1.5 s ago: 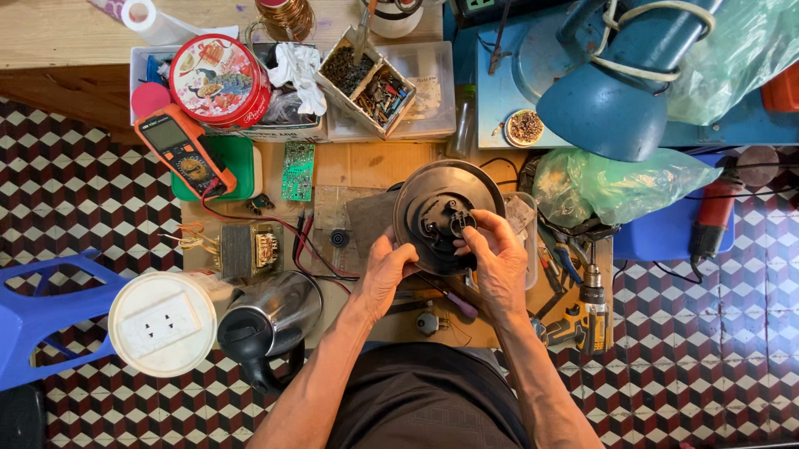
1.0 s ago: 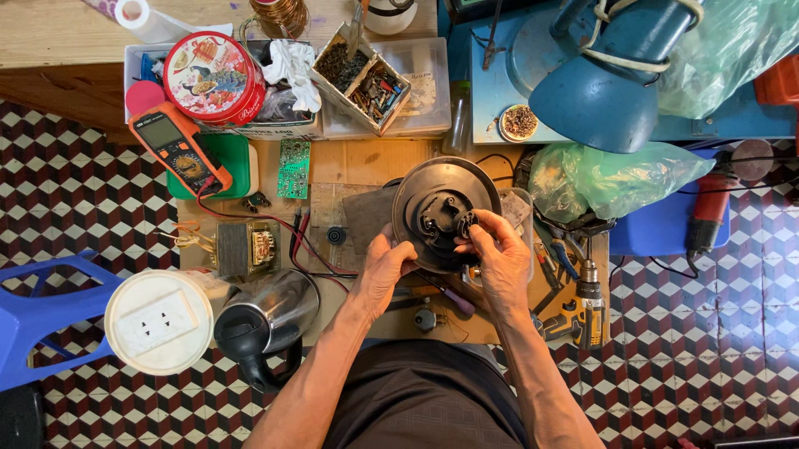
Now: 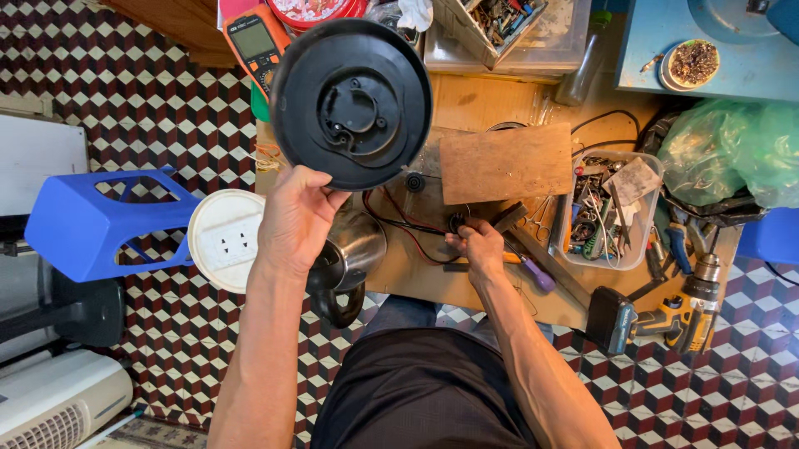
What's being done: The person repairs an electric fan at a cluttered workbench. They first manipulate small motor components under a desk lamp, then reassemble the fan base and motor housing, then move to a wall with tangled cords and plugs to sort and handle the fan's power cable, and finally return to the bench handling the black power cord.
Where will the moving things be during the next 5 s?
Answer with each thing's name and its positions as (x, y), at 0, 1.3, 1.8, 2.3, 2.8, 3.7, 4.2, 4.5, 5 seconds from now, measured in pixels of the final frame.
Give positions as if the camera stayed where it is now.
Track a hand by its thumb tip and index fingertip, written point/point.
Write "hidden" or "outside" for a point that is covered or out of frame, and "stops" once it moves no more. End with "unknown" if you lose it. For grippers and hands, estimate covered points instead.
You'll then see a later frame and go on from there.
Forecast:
large black round base plate: (351, 105) (312, 78) (356, 148) (470, 174) (497, 180) (512, 234) (522, 248) (514, 255) (522, 272)
small black round hub housing: (357, 114) (321, 90) (362, 156) (475, 180) (498, 189) (510, 245) (524, 261) (515, 264) (527, 280)
black round kettle connector: (459, 223) (429, 238) hidden hidden hidden hidden hidden hidden hidden
black round kettle connector with metal contacts: hidden hidden hidden hidden (597, 248) (518, 246) (527, 264) (523, 261) (533, 273)
left hand: (322, 173)/(323, 146) (286, 164)/(290, 128) (320, 214)/(323, 185) (420, 212)/(430, 194) (447, 215)/(454, 195) (461, 282)/(471, 242) (466, 290)/(481, 253) (464, 290)/(476, 261) (469, 294)/(492, 269)
right hand: (460, 222)/(457, 215) (502, 315)/(518, 296) (580, 276)/(597, 254) (573, 260)/(566, 239) (587, 242)/(605, 244) (502, 258)/(542, 232) (518, 287)/(560, 258) (556, 299)/(584, 274) (535, 302)/(567, 270)

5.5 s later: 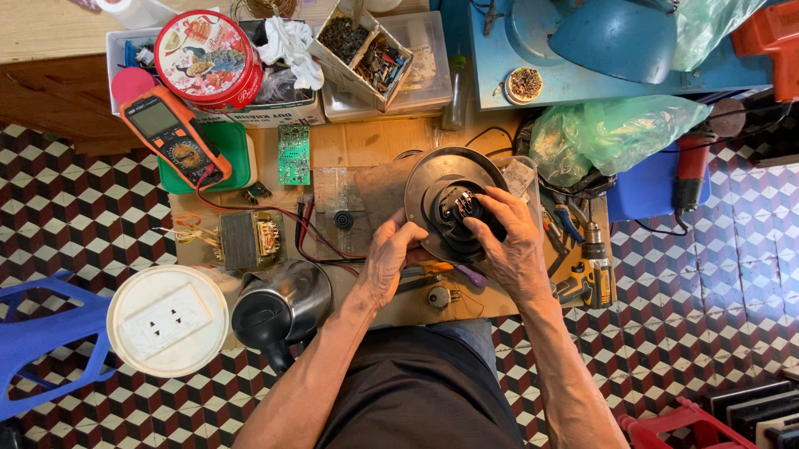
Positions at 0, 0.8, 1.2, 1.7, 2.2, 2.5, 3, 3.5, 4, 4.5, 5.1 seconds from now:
large black round base plate: (457, 205) (458, 209) (460, 217) (455, 221) (452, 225) (442, 223) (355, 190) (346, 191) (339, 194) (433, 180) (573, 123)
small black round hub housing: (461, 211) (461, 214) (460, 218) (455, 220) (452, 223) (453, 220) (482, 203) (453, 192) (436, 187) (444, 177) (455, 165)
black round kettle connector with metal contacts: (463, 205) (462, 213) (460, 214) (455, 216) (452, 220) (454, 217) (481, 196) (453, 186) (437, 183) (443, 177) (450, 169)
left hand: (422, 229)/(434, 212) (417, 236)/(429, 211) (416, 238)/(430, 218) (411, 238)/(419, 236) (407, 239)/(419, 235) (397, 238)/(409, 233) (319, 220)/(333, 201) (308, 220)/(316, 198) (299, 227)/(306, 194) (399, 203)/(405, 170) (620, 139)/(575, 101)
right hand: (469, 224)/(479, 196) (460, 237)/(482, 203) (462, 237)/(480, 205) (449, 240)/(479, 200) (450, 240)/(469, 209) (450, 239)/(470, 208) (476, 214)/(498, 191) (449, 205)/(468, 180) (435, 203)/(452, 170) (474, 183)/(481, 160) (573, 122)/(571, 101)

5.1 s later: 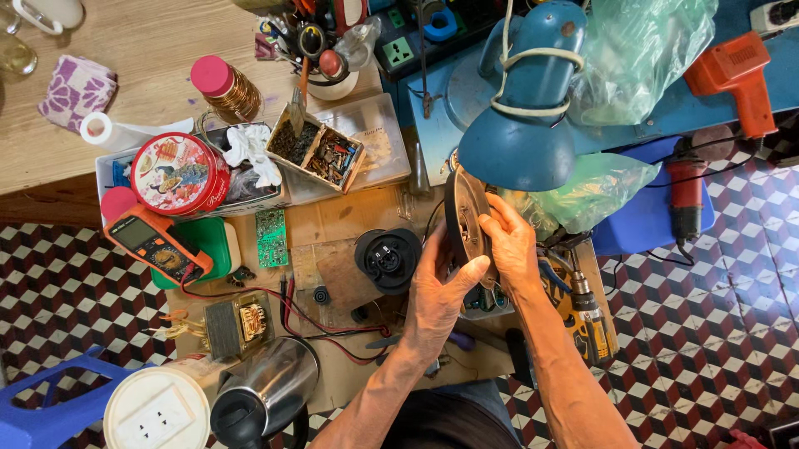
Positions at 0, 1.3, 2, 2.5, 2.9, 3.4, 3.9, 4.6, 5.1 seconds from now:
large black round base plate: (469, 227) (471, 230) (475, 239) (478, 234) (477, 234) (486, 234) (490, 271) (533, 282) (258, 232)
left hand: (482, 263)/(457, 216) (447, 242)/(450, 213) (450, 249)/(456, 219) (453, 247)/(456, 217) (451, 249)/(451, 214) (449, 255)/(444, 235) (474, 323)/(489, 288) (558, 377)/(554, 304) (236, 281)/(215, 263)
right hand: (482, 216)/(482, 193) (533, 203)/(528, 180) (556, 193)/(521, 186) (560, 192)/(524, 185) (553, 193)/(517, 187) (537, 210)/(504, 206) (547, 264)/(531, 238) (595, 287)/(580, 266) (457, 285)/(442, 260)

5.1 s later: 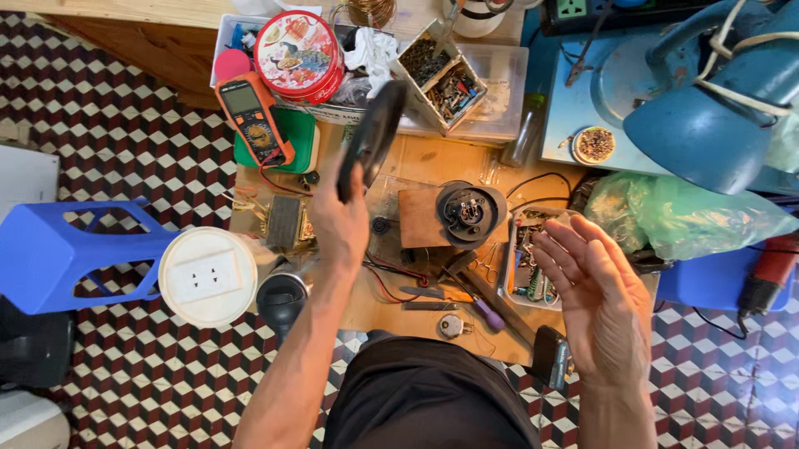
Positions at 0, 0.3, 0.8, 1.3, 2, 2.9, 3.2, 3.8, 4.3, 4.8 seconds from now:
large black round base plate: (372, 140) (366, 164) (375, 184) (384, 186) stops
small black round hub housing: (469, 213) (469, 213) (469, 213) (464, 216) (469, 216) (499, 212) (510, 215) (499, 218) (509, 227) (515, 231)
black round kettle connector with metal contacts: (469, 212) (469, 212) (469, 212) (462, 214) (472, 217) (502, 218) (512, 225) (547, 226) (522, 227) (525, 236)
left hand: (362, 173)/(351, 148) (348, 162)/(328, 159) (341, 174)/(311, 159) (447, 211)/(440, 198) (457, 208)/(451, 200) (499, 231)/(493, 238) (506, 235)/(494, 248) (507, 225)/(511, 215) (516, 228)/(521, 210) (519, 230)/(521, 201)
right hand: (598, 248)/(578, 222) (544, 271)/(536, 257) (477, 245)/(487, 230) (460, 219)/(478, 198) (475, 227)/(492, 204) (511, 233)/(532, 213) (523, 240)/(545, 215) (573, 235)/(582, 216) (538, 242)/(565, 213) (538, 255)/(565, 223)

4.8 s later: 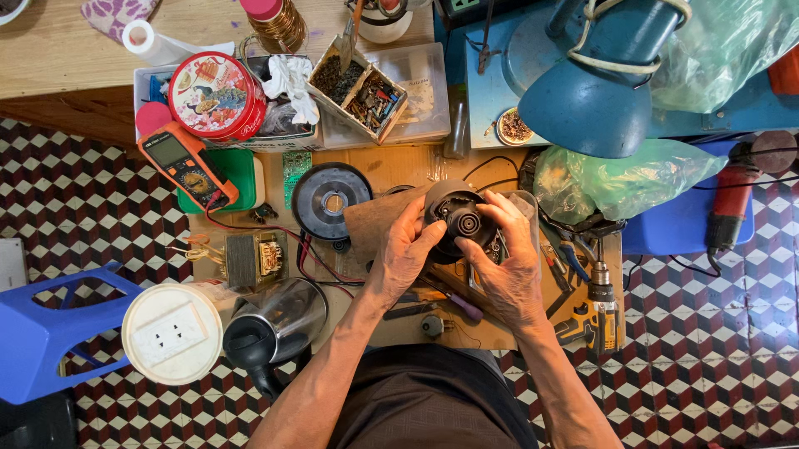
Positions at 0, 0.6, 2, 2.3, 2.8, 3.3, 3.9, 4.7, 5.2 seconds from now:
small black round hub housing: (458, 221) (462, 237) (446, 242) (449, 243) (440, 236) (433, 221) (440, 215) (443, 216) (441, 223)
black round kettle connector with metal contacts: (467, 224) (469, 235) (459, 245) (462, 245) (444, 235) (435, 220) (445, 214) stops
left hand: (440, 224)/(441, 194) (445, 221)/(451, 199) (439, 232)/(447, 217) (440, 234)/(451, 215) (435, 238)/(432, 210) (429, 220)/(426, 200) (439, 218)/(430, 192) (439, 219)/(427, 190) (434, 220)/(427, 198)
right hand: (462, 245)/(480, 208) (475, 256)/(476, 220) (462, 267)/(467, 231) (462, 264)/(467, 231) (482, 242)/(497, 205) (471, 233)/(470, 212) (464, 221)/(466, 211) (475, 226)/(470, 213) (478, 230)/(468, 218)

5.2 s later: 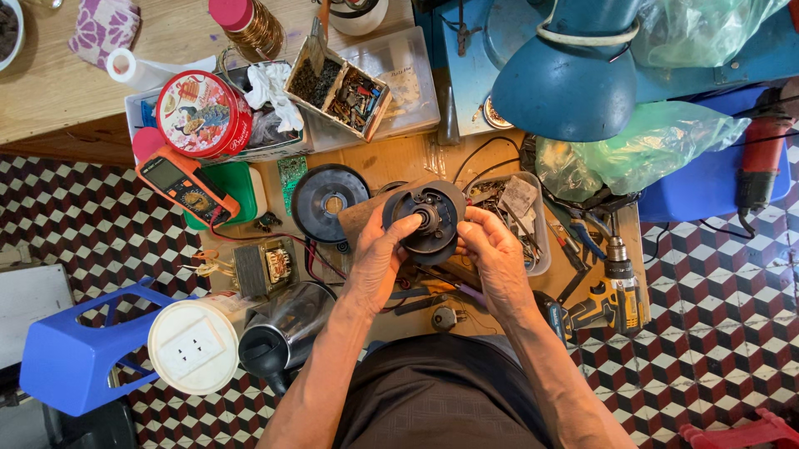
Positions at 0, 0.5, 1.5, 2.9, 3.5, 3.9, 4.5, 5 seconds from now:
small black round hub housing: (424, 221) (420, 228) (417, 226) (422, 227) (421, 227) (420, 227) (420, 226) (488, 181)
black round kettle connector with metal contacts: (423, 218) (415, 222) (418, 224) (426, 221) (425, 222) (424, 222) (422, 223) (490, 176)
left hand: (414, 220)/(409, 195) (404, 224)/(407, 216) (387, 219)/(399, 209) (391, 222)/(378, 218) (391, 221)/(389, 214) (391, 221)/(394, 214) (395, 218)/(402, 206) (486, 173)/(462, 145)
right hand: (464, 224)/(455, 211) (457, 225)/(450, 216) (450, 232)/(448, 217) (452, 231)/(447, 218) (453, 231)/(448, 219) (452, 231)/(448, 217) (452, 233)/(449, 220) (518, 197)/(514, 187)

